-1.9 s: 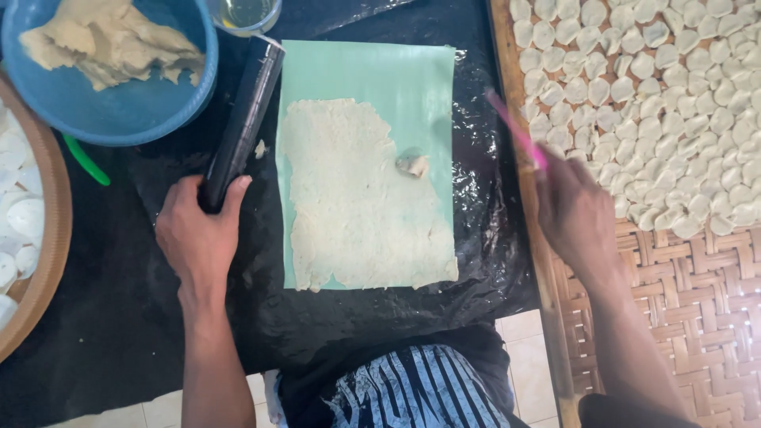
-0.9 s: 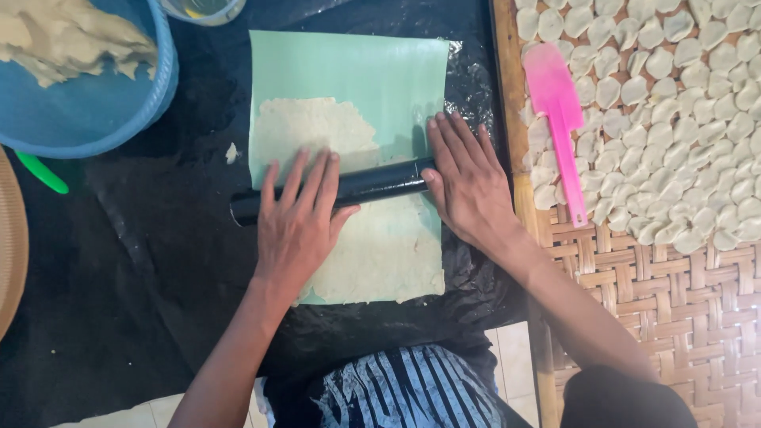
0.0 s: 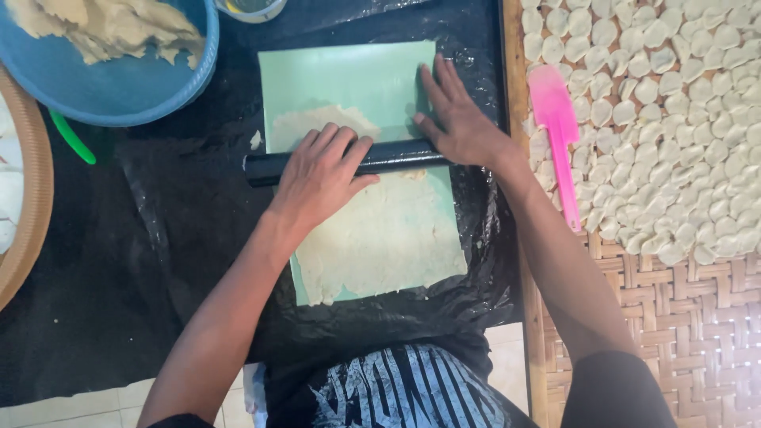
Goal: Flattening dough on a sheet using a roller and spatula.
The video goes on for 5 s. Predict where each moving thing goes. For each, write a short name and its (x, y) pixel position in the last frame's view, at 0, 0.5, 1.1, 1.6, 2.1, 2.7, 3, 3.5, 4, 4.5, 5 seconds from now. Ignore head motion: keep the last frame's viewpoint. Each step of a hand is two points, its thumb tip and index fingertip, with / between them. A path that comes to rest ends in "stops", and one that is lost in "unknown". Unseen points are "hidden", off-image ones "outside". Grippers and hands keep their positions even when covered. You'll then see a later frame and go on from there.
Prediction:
black rolling pin: (371, 159) (362, 160) (354, 159) (360, 131) (370, 170) (380, 220) (378, 228) (355, 190) (374, 223) (371, 236) (358, 226)
left hand: (375, 181)/(366, 141) (377, 183)/(367, 142) (368, 175)/(367, 135) (383, 125)/(353, 73) (385, 185)/(384, 145) (413, 268)/(393, 216) (391, 245)/(381, 204) (385, 204)/(354, 164) (416, 275)/(379, 224) (385, 249)/(373, 210) (410, 257)/(348, 199)
right hand: (418, 115)/(428, 62) (434, 127)/(438, 106) (424, 141)/(427, 100) (414, 78)/(416, 41) (436, 138)/(441, 104) (448, 214)/(453, 168) (460, 216)/(457, 195) (390, 134)/(396, 109) (428, 212)/(434, 163) (439, 194)/(441, 160) (415, 180)/(422, 129)

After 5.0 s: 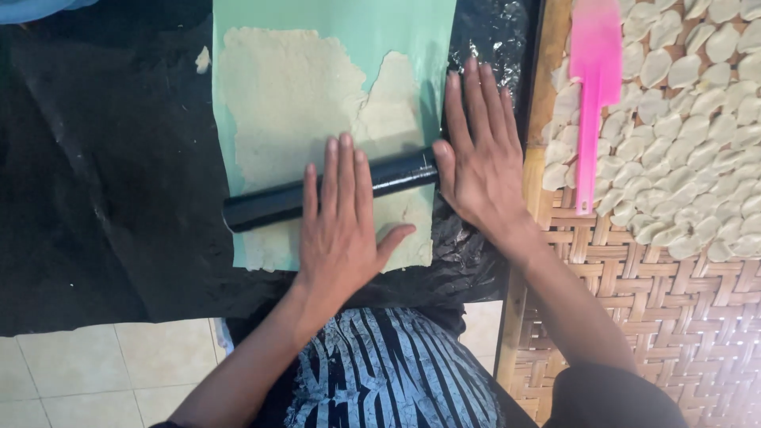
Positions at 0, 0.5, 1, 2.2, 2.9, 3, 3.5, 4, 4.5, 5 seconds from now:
black rolling pin: (360, 183) (384, 223) (378, 246) (369, 178) (376, 199) (371, 190) (378, 129) (386, 182) (378, 111) (385, 62)
left hand: (415, 226)/(353, 150) (416, 280)/(387, 227) (382, 263)/(383, 225) (407, 169)/(381, 102) (383, 219)/(384, 179) (383, 213)/(382, 166) (424, 85)/outside (393, 221)/(385, 165) (418, 68)/outside (415, 87)/(418, 43)
right hand: (434, 137)/(453, 76) (465, 236)/(479, 191) (455, 259)/(465, 233) (444, 138)/(475, 85) (442, 209)/(457, 173) (437, 208)/(453, 171) (445, 89)/(472, 27) (436, 191)/(474, 139) (444, 70)/(468, 9) outside

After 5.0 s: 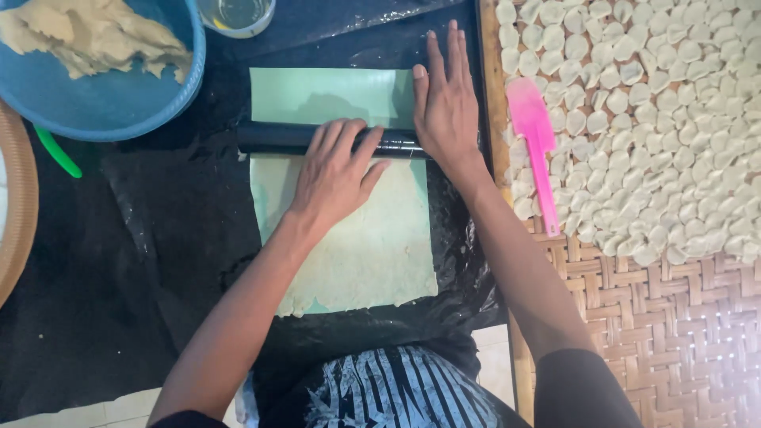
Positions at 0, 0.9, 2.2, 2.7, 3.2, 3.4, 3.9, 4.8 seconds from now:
black rolling pin: (357, 141) (345, 149) (342, 95) (349, 80) (247, 144) (247, 149) (226, 154) (226, 154)
pink spatula: (536, 150) (536, 150) (536, 150) (536, 150) (542, 149) (545, 148) (336, 115) (166, 17)
left hand: (383, 156)/(378, 124) (381, 129)/(350, 76) (382, 69)/(356, 22) (374, 91)/(353, 56) (266, 153)/(231, 144) (262, 148)/(229, 143) (263, 153)/(198, 143) (263, 153)/(159, 125)
right hand: (421, 70)/(436, 33) (397, 136)/(411, 89) (407, 16)/(420, 0) (495, 57)/(469, 58) (543, 180)/(558, 179) (545, 182)/(563, 181) (397, 151)/(384, 126) outside

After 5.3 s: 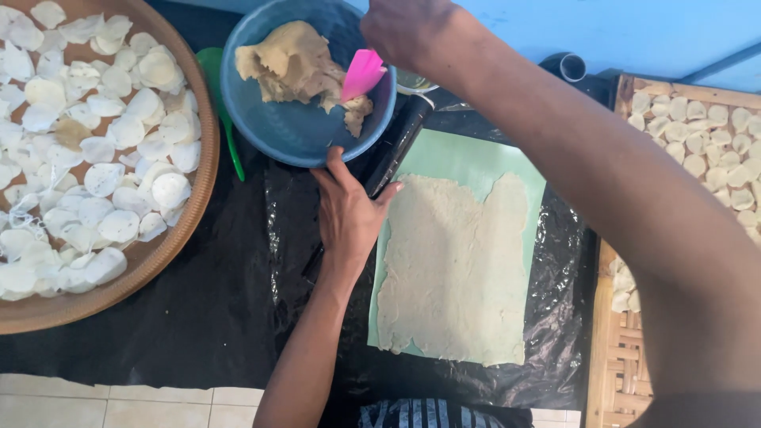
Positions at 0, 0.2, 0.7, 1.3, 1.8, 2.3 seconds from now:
pink spatula: (371, 64) (368, 68) (337, 85) (347, 86) (502, 126) (581, 251)
small piece of dough: (356, 115) (331, 137) (289, 139) (282, 130) (435, 136) (525, 215)
right hand: (379, 41)/(388, 42) (380, 55)/(387, 54) (349, 93)/(353, 87) (348, 101)/(361, 82) (509, 142)/(524, 132) (585, 270)/(599, 264)

